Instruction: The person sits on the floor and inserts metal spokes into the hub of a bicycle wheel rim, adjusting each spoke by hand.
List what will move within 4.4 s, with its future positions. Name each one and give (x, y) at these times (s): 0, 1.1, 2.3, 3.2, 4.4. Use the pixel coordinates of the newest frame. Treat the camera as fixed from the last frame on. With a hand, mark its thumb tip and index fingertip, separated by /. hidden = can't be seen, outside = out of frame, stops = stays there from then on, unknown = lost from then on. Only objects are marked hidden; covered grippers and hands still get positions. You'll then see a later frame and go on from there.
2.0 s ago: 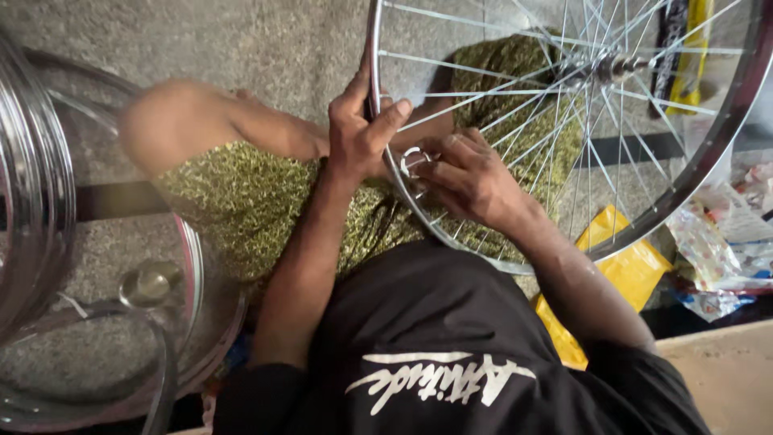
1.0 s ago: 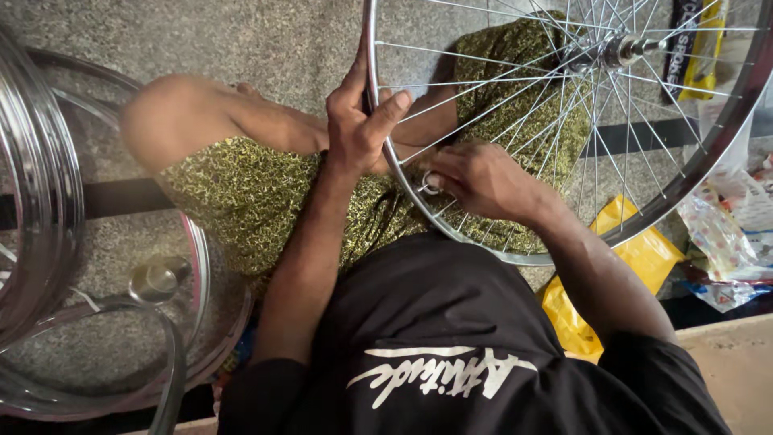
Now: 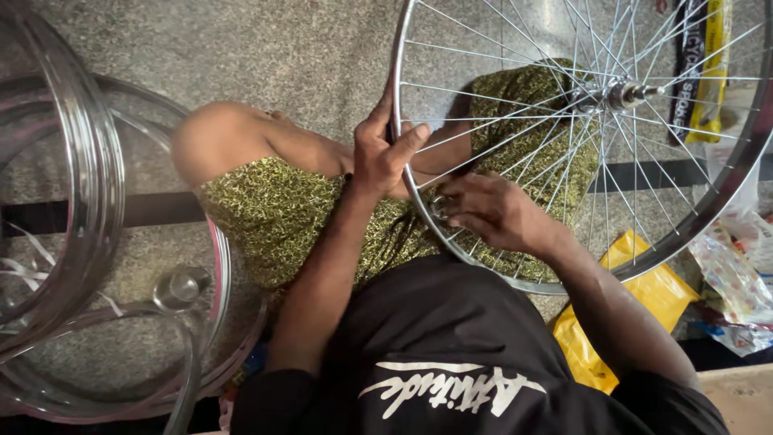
round metal spoke wrench: (444, 205) (445, 213) (429, 188) (433, 188) (422, 197)
left hand: (425, 128)/(397, 71) (422, 130)/(393, 70) (417, 121)/(391, 64) (410, 127)/(400, 93) (416, 128)/(392, 74)
right hand: (451, 223)/(450, 210) (455, 219)/(441, 198) (437, 194)/(431, 183) (438, 203)/(425, 177) (432, 193)/(426, 176)

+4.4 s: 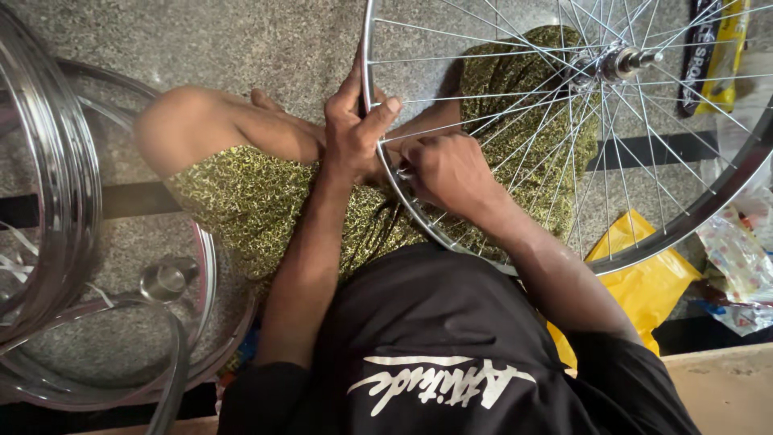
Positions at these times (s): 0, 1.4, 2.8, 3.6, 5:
spoked bicycle wheel: (592, 68) (593, 72) (593, 63) (600, 67) (619, 80)
round metal spoke wrench: (406, 175) (410, 181) (413, 177) (416, 164) (457, 184)
left hand: (396, 102)/(369, 43) (396, 108)/(370, 51) (394, 108)/(368, 51) (399, 82)/(369, 23) (448, 98)/(418, 25)
right hand: (416, 170)/(409, 153) (406, 175)/(406, 157) (424, 190)/(414, 171) (422, 180)/(419, 165) (457, 205)/(466, 180)

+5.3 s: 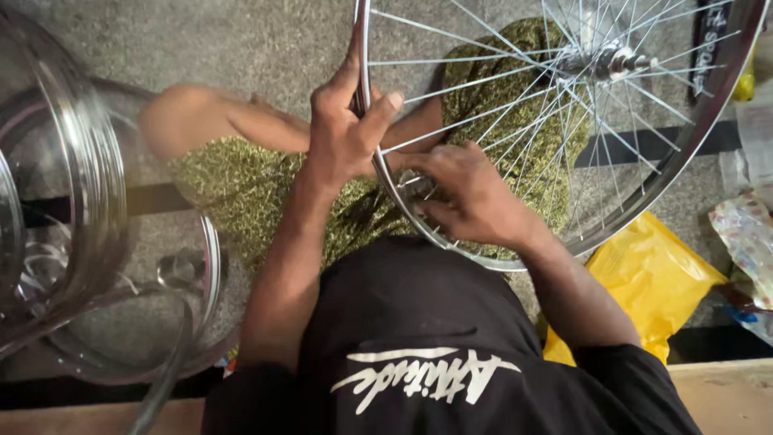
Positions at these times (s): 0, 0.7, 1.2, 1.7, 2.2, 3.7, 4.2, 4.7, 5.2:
spoked bicycle wheel: (577, 66) (578, 62) (583, 69) (585, 57) (587, 49) (596, 57) (597, 65) (589, 75) (595, 77)
round metal spoke wrench: (417, 186) (435, 147) (404, 152) (403, 162) (406, 170) (438, 164) (435, 144) (419, 181) (418, 181)
left hand: (397, 95)/(360, 24) (395, 98)/(363, 32) (398, 63)/outside (388, 88)/(356, 20) (384, 95)/(347, 27) (396, 24)/(388, 16) (399, 37)/(398, 31) (406, 56)/outside (411, 57)/outside
right hand: (423, 200)/(418, 175) (433, 162)/(441, 153) (412, 174)/(406, 152) (413, 188)/(408, 168) (410, 192)/(413, 173) (442, 179)/(449, 168) (440, 160)/(443, 147) (430, 190)/(422, 157) (426, 187)/(421, 162)

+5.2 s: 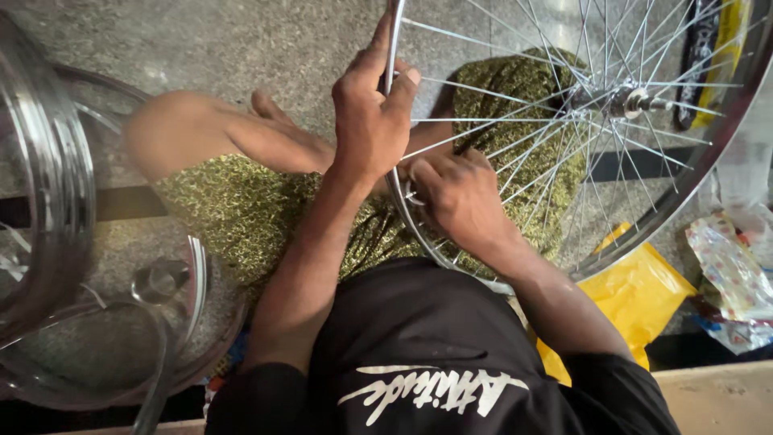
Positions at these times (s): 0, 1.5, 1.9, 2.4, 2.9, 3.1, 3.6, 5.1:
spoked bicycle wheel: (592, 101) (579, 103) (577, 93) (595, 130) (605, 126) (616, 126) (631, 110) (581, 102)
round metal spoke wrench: (415, 193) (421, 200) (431, 174) (442, 199) (458, 189) (466, 191) (461, 206) (440, 211)
left hand: (413, 72)/(390, 4) (402, 82)/(377, 20) (370, 110)/(339, 65) (264, 169)/(261, 158) (266, 78)/(247, 72) (420, 164)/(405, 165) (496, 144)/(493, 139) (214, 116)/(163, 98)
right hand: (423, 200)/(420, 175) (432, 204)/(425, 184) (431, 197)/(438, 182) (437, 219)/(444, 207) (449, 207)/(462, 197) (455, 207)/(470, 197) (453, 222)/(466, 210) (444, 236)/(446, 230)

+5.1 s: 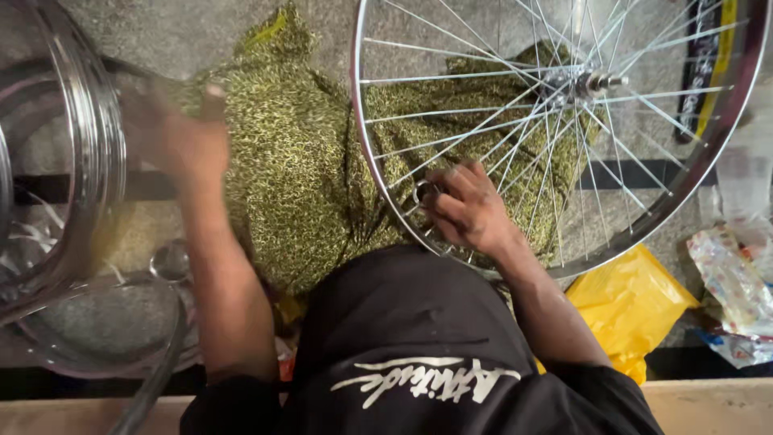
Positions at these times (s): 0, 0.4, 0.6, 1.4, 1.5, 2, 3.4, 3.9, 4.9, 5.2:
spoked bicycle wheel: (560, 87) (550, 85) (548, 91) (573, 82) (591, 91) (587, 92) (589, 87) (585, 94) (586, 100) (581, 106)
round metal spoke wrench: (426, 193) (411, 211) (415, 199) (428, 210) (432, 208) (458, 171) (417, 183) (413, 187) (419, 190) (440, 189)
left hand: (216, 95)/(169, 75) (110, 94)/(62, 87) (264, 81)/(230, 62) (405, 65)/(389, 7) (416, 61)/(409, 13) (422, 46)/(410, 62) (407, 74)/(385, 19) (404, 77)/(381, 19) (403, 78)/(384, 23) (411, 56)/(398, 14)
right hand: (430, 218)/(432, 211) (420, 232)/(414, 217) (419, 220)/(415, 208) (441, 208)/(438, 197) (442, 203)/(441, 195) (468, 177)/(469, 170) (422, 185)/(422, 167) (424, 196)/(419, 172) (429, 204)/(419, 179) (438, 198)/(442, 186)

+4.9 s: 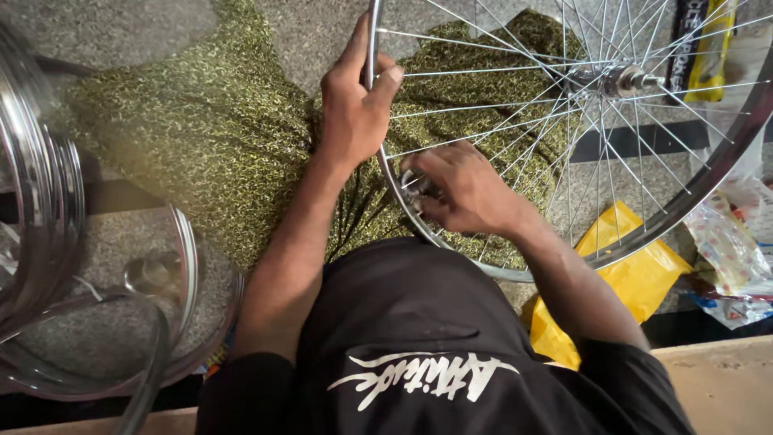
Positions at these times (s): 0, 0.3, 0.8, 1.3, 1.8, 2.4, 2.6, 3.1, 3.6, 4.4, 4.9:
spoked bicycle wheel: (589, 82) (584, 89) (582, 79) (583, 84) (584, 76) (596, 84) (594, 82) (582, 87) (582, 86) (577, 58) (571, 64)
round metal spoke wrench: (415, 185) (439, 185) (421, 181) (423, 195) (420, 193) (430, 188) (421, 195) (449, 147) (413, 164) (416, 176) (407, 184)
left hand: (392, 64)/(368, 4) (399, 40)/outside (405, 65)/(383, 9) (410, 72)/(384, 14) (413, 69)/(386, 10) (408, 71)/(384, 17) (409, 72)/(384, 16) (408, 71)/(383, 16) (406, 41)/outside (383, 72)/(355, 18) (383, 71)/(358, 16)
right hand: (426, 199)/(415, 173) (437, 194)/(441, 182) (429, 202)/(431, 187) (428, 195)/(432, 177) (430, 195)/(426, 171) (439, 206)/(437, 177) (431, 193)/(425, 172) (441, 167)/(450, 158) (415, 174)/(418, 156) (419, 181)/(417, 163) (420, 193)/(411, 162)

